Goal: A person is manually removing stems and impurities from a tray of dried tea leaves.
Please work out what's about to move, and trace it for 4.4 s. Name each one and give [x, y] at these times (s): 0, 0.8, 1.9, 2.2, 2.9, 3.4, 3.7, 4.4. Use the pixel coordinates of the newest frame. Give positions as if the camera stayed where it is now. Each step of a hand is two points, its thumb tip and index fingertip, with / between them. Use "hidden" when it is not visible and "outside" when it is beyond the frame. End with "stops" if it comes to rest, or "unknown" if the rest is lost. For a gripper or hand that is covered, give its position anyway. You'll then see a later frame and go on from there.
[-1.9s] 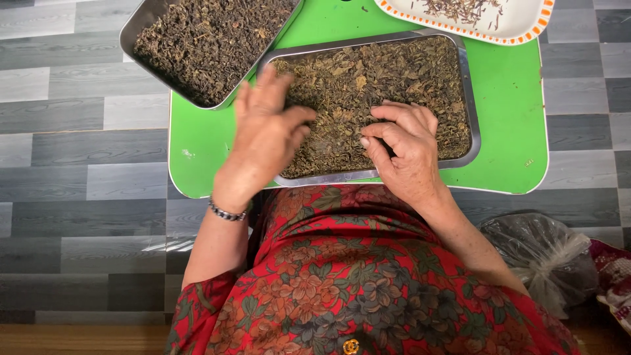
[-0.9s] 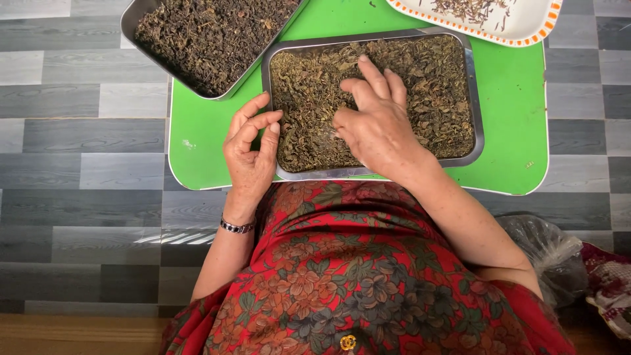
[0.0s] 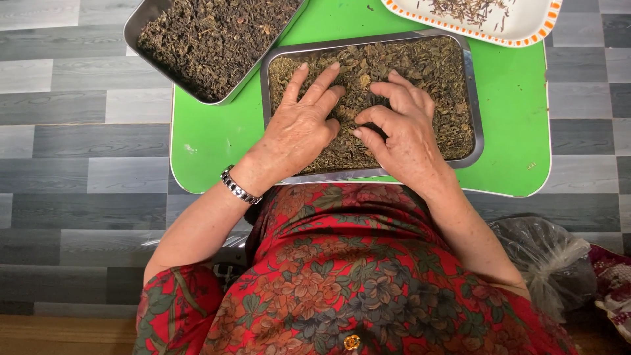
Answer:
left hand: [330, 123]/[322, 132] [337, 127]/[345, 119] [330, 129]/[330, 130] [335, 135]/[338, 134] [236, 44]/[224, 47] [331, 132]/[338, 131] [336, 126]/[331, 127] [333, 119]/[341, 126]
right hand: [355, 132]/[360, 122] [359, 127]/[362, 122] [328, 122]/[335, 124] [339, 129]/[346, 132] [355, 123]/[360, 120] [360, 126]/[362, 123] [362, 126]/[363, 122] [348, 123]/[347, 125]

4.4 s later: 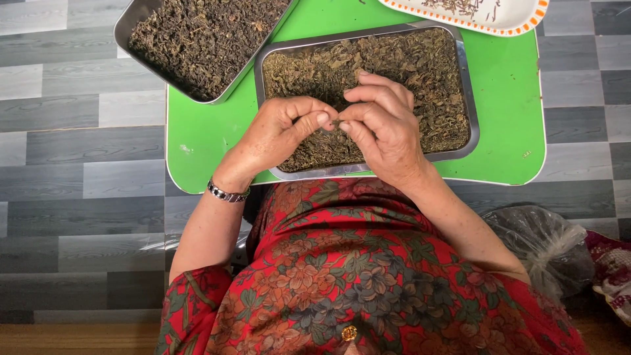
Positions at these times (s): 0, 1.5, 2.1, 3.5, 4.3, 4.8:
left hand: [328, 116]/[337, 122] [261, 104]/[258, 95] [271, 122]/[270, 104] [274, 122]/[276, 111] [276, 123]/[278, 111] [294, 131]/[293, 120]
right hand: [343, 118]/[342, 121] [343, 127]/[343, 118] [348, 112]/[329, 123] [352, 120]/[310, 104] [329, 130]/[332, 126] [342, 116]/[342, 114]

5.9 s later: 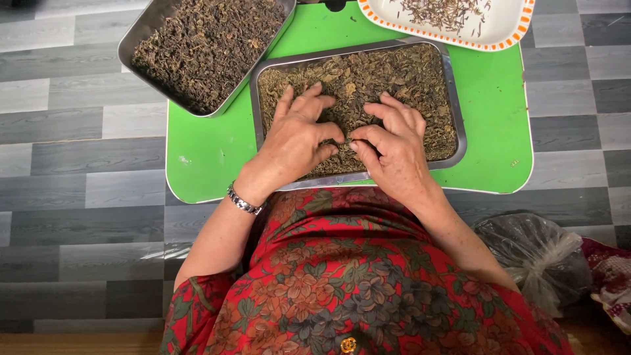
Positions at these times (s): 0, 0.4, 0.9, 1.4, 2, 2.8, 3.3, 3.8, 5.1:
left hand: [333, 151]/[337, 142] [326, 139]/[324, 135] [304, 134]/[292, 108] [283, 112]/[282, 108] [315, 127]/[306, 111] [308, 110]/[311, 107] [297, 136]/[291, 142] [293, 116]/[310, 106] [305, 134]/[308, 133]

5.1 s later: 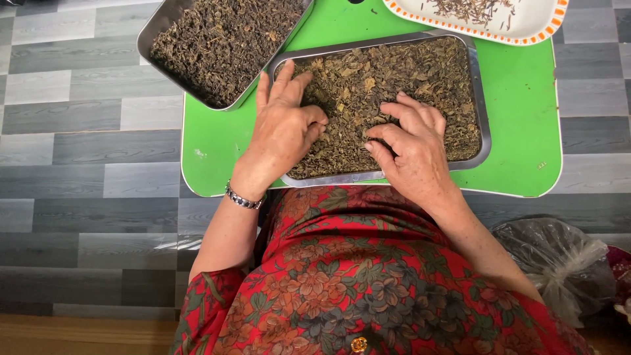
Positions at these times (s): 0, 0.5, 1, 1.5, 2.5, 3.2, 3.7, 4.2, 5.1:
left hand: [322, 129]/[325, 128] [320, 130]/[329, 125] [326, 142]/[334, 133] [330, 139]/[335, 134] [300, 109]/[312, 117] [272, 87]/[266, 82] [318, 124]/[319, 117] [321, 126]/[319, 116] [307, 102]/[313, 101]

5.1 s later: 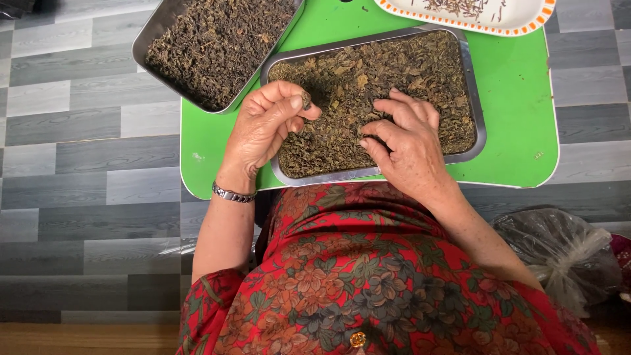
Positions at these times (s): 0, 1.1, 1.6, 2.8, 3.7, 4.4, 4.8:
dark curled dried tea leaf: [306, 100] [335, 128] hidden hidden hidden hidden hidden
left hand: [299, 100]/[304, 99] [331, 131]/[326, 115] [268, 125]/[281, 125] [312, 113]/[310, 113] [302, 115]/[304, 95] [307, 102]/[323, 91] [296, 105]/[304, 102]
right hand: [365, 139]/[366, 131] [342, 128]/[342, 128] [356, 118]/[350, 114] [354, 136]/[355, 129] [357, 135]/[355, 131] [354, 138]/[355, 131] [354, 139]/[354, 132]

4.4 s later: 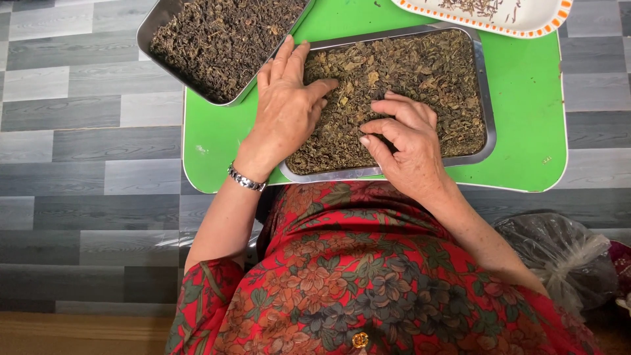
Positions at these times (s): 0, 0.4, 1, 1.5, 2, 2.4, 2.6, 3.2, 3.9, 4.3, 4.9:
left hand: [315, 98]/[332, 87] [304, 101]/[312, 98] [316, 115]/[318, 111] [314, 114]/[318, 114] [294, 147]/[317, 153] [302, 133]/[321, 128] [331, 136]/[337, 122] [324, 132]/[328, 119] [324, 130]/[337, 118] [317, 126]/[343, 120] [319, 138]/[352, 142]
right hand: [363, 136]/[364, 129] [363, 137]/[363, 130] [362, 138]/[364, 130] [362, 137]/[363, 129] [371, 151]/[344, 158] [362, 140]/[331, 133] [348, 132]/[343, 122] [346, 129]/[347, 127] [364, 119]/[356, 110] [376, 129]/[370, 120] [376, 130]/[369, 121]

